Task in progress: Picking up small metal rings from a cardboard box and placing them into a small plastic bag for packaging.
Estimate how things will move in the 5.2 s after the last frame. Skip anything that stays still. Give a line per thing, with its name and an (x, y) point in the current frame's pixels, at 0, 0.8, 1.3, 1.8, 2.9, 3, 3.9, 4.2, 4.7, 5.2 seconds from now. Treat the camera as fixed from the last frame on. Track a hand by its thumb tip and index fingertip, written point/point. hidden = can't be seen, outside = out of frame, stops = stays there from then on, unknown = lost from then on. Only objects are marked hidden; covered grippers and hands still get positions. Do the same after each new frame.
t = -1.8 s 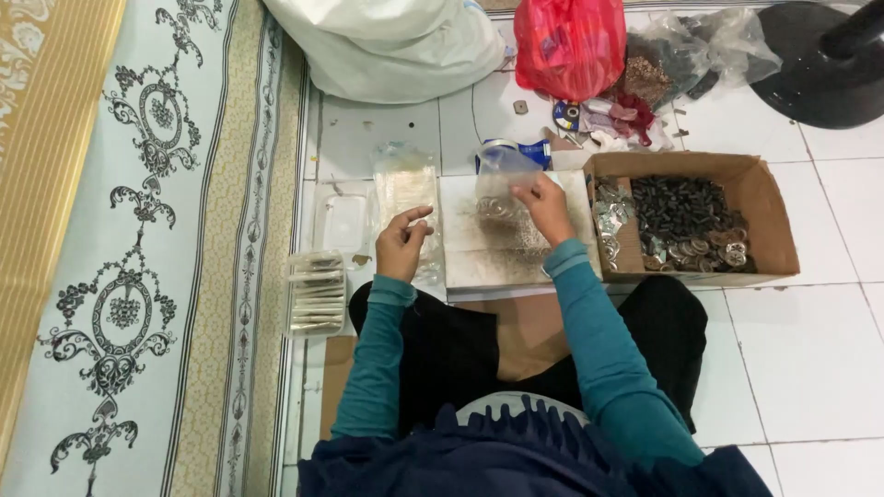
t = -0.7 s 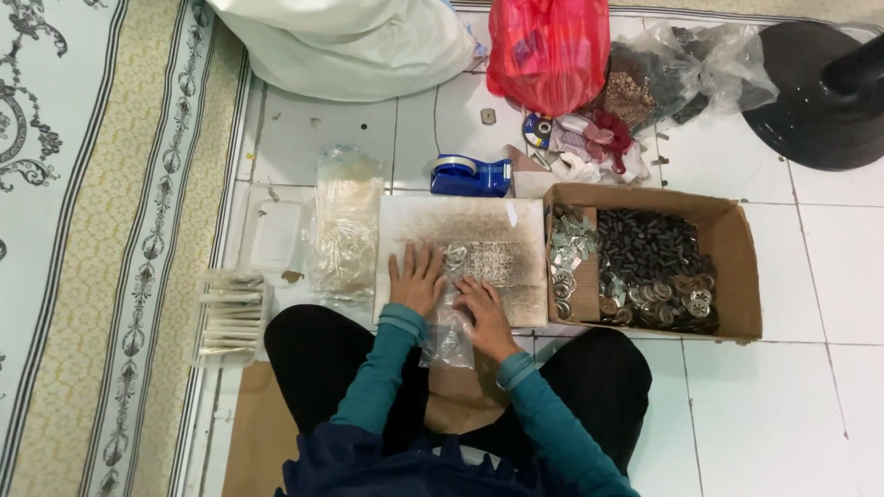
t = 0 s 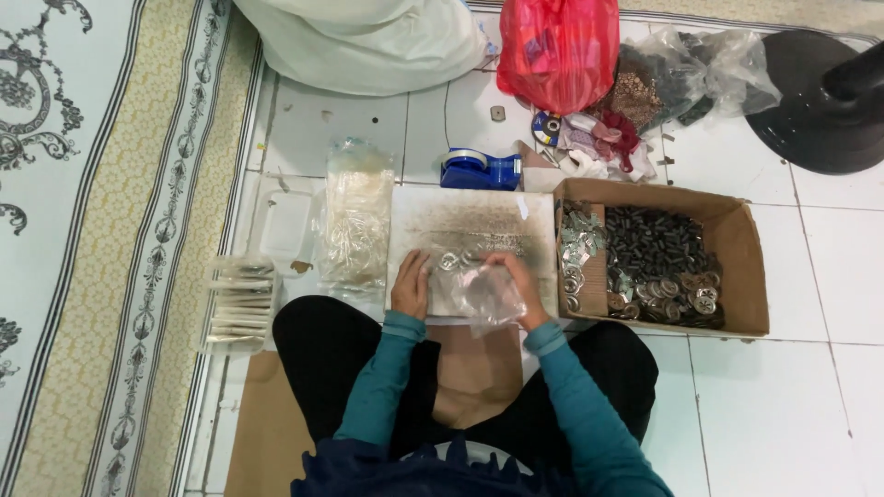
small clear plastic bag of metal rings: (477, 287) (490, 217) (481, 273) (485, 277) (477, 288) (477, 287) (477, 266) stops
left hand: (424, 270)/(429, 253) (419, 268)/(426, 255) (423, 262)/(431, 248) (491, 276)/(495, 253) (441, 330)/(469, 308) (452, 320)/(471, 309) (460, 304)/(463, 304) (459, 308)/(464, 306) (460, 298)/(464, 297) (454, 276)/(450, 278)
right hand: (489, 264)/(482, 262) (505, 188)/(503, 185) (492, 282)/(486, 276) (495, 305)/(493, 299) (500, 323)/(483, 305) (488, 326)/(478, 308) (457, 301)/(465, 291) (457, 286)/(465, 284) (502, 298)/(504, 289) (497, 283)/(502, 267)

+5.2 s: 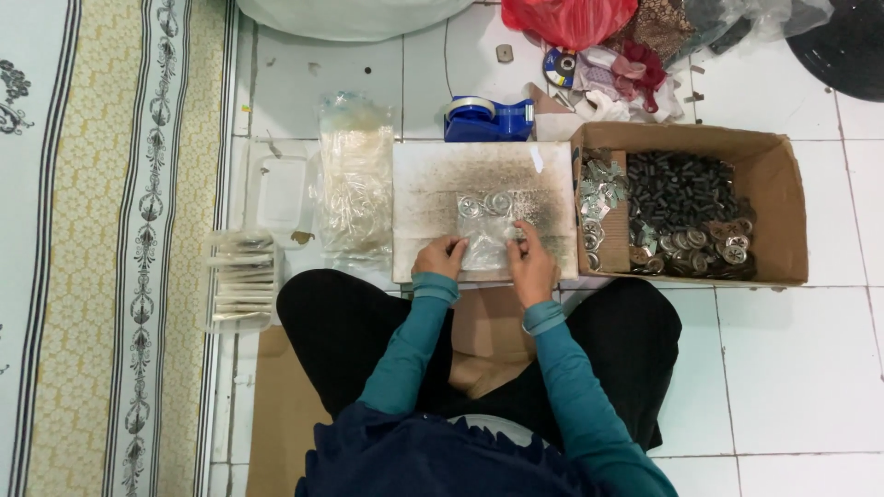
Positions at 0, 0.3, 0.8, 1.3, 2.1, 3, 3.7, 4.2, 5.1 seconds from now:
small clear plastic bag of metal rings: (488, 229) (485, 229) (487, 227) (488, 224) (485, 215) stops
left hand: (463, 240)/(458, 242) (468, 242)/(459, 216) (494, 274)/(488, 236) (476, 261)/(482, 248) (466, 221)/(459, 221) (477, 246)/(476, 230) (473, 237)/(471, 233) (461, 231)/(454, 235) (464, 236)/(472, 226)
right hand: (509, 244)/(515, 227) (508, 239)/(502, 228) (510, 237)/(506, 226) (502, 262)/(504, 236) (501, 224)/(513, 230) (509, 228)/(509, 222) (506, 234)/(510, 227) (509, 229)/(515, 228) (504, 237)/(506, 224)

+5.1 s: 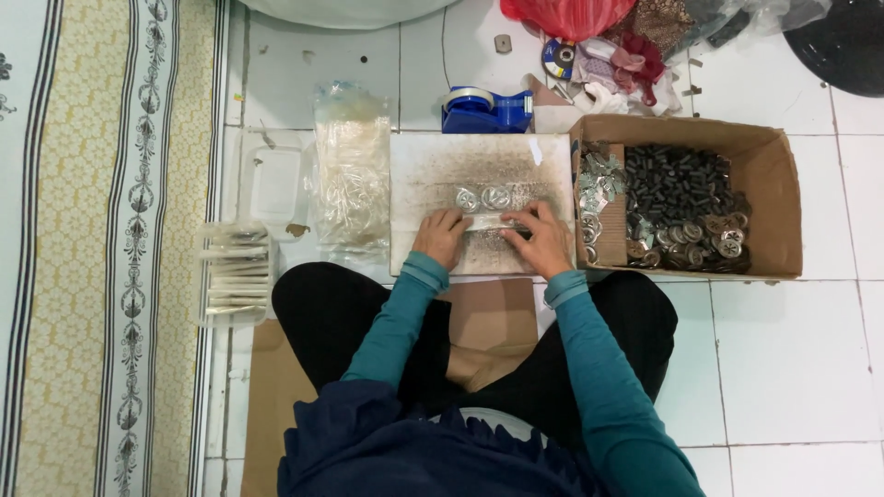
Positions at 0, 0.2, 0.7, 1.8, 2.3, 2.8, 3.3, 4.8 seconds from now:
right hand: (502, 233)/(504, 220) (504, 230)/(506, 224) (509, 223)/(515, 223) (504, 226)/(506, 217) (507, 218)/(515, 220) (534, 162)/(534, 156) (514, 102)/(509, 100) (538, 96)/(547, 77)

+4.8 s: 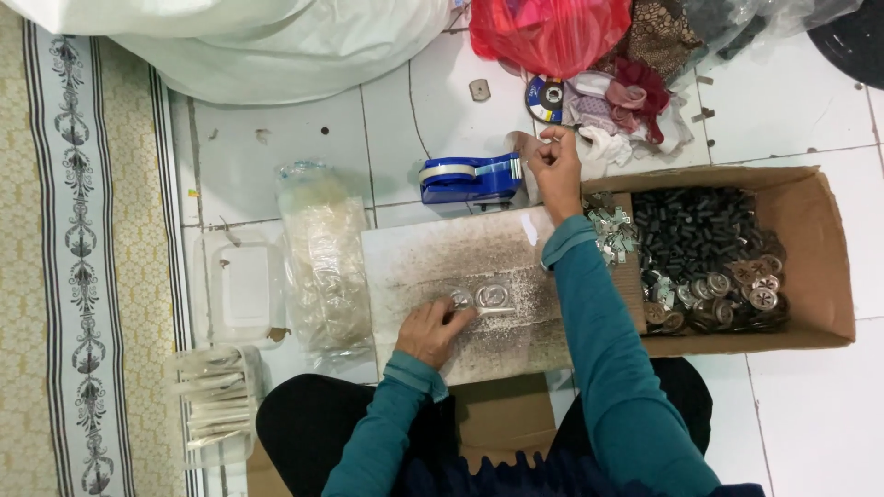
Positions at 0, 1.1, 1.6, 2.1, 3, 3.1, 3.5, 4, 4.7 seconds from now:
small clear plastic bag of metal rings: (483, 300) (482, 301) (483, 296) (472, 304) (471, 304) (472, 300) (465, 301) (293, 383) (229, 389)
strip of clear tape: (533, 156) (530, 155) (512, 192) (470, 289) hidden hidden hidden hidden hidden
left hand: (461, 313)/(470, 310) (463, 316)/(469, 311) (464, 310)/(468, 303) (462, 309)/(465, 304) (462, 318)/(464, 312) (469, 318)/(466, 308) (453, 298)/(454, 302) (281, 381)/(288, 374) (240, 391)/(225, 378)
right hand: (534, 159)/(542, 137) (536, 161)/(544, 135) (501, 214)/(506, 166) (485, 307)/(460, 265) (483, 310)/(478, 249) (485, 301)/(496, 246) (469, 331)/(464, 310) (306, 389)/(293, 386) (221, 398)/(215, 391)

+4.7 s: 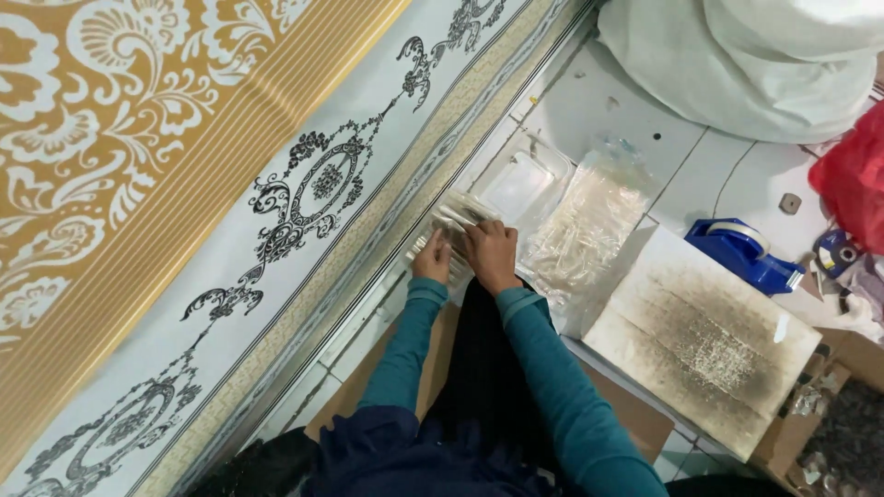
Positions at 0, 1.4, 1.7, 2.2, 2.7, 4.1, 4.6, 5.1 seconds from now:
silver metal ring: hidden hidden hidden hidden hidden (746, 362) (685, 293) (672, 301)
left hand: (447, 245)/(438, 228) (699, 380)/(723, 377) (736, 401)/(762, 405) (701, 381)/(699, 375) (710, 392)/(708, 390) (748, 358)/(765, 347) (689, 293)/(697, 285) (707, 329)/(723, 317)
right hand: (464, 237)/(465, 229) (734, 407)/(738, 395) (782, 441)/(785, 429) (739, 418)/(736, 414) (761, 434)/(753, 414) (801, 385)/(794, 371) (712, 308)/(723, 296) (759, 341)/(765, 332)

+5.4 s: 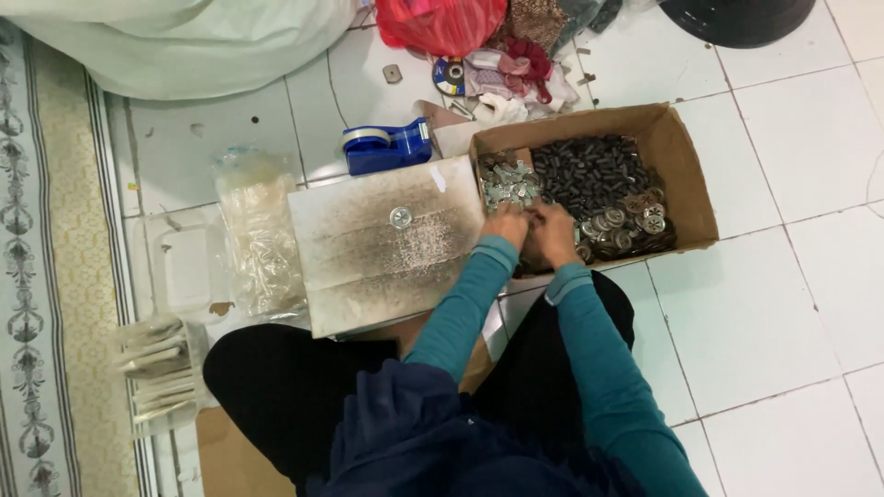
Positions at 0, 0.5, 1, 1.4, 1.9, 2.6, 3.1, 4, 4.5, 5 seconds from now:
silver metal ring: hidden hidden hidden hidden hidden hidden hidden (431, 253) (414, 257) (408, 261)
left hand: (516, 222)/(520, 220) (512, 228)/(510, 232) (511, 227)/(508, 233) (514, 219)/(517, 208) (399, 244)/(394, 239) (511, 241)/(514, 234) (509, 243)/(510, 243) (418, 260)/(416, 253) (399, 264)/(394, 253) (517, 240)/(517, 243)
right hand: (533, 220)/(527, 209) (528, 224)/(525, 225) (531, 227)/(529, 236) (526, 214)/(528, 214) (410, 241)/(405, 234) (523, 233)/(525, 224) (526, 247)/(522, 253) (429, 259)/(427, 247) (412, 257)/(414, 246) (535, 240)/(530, 231)

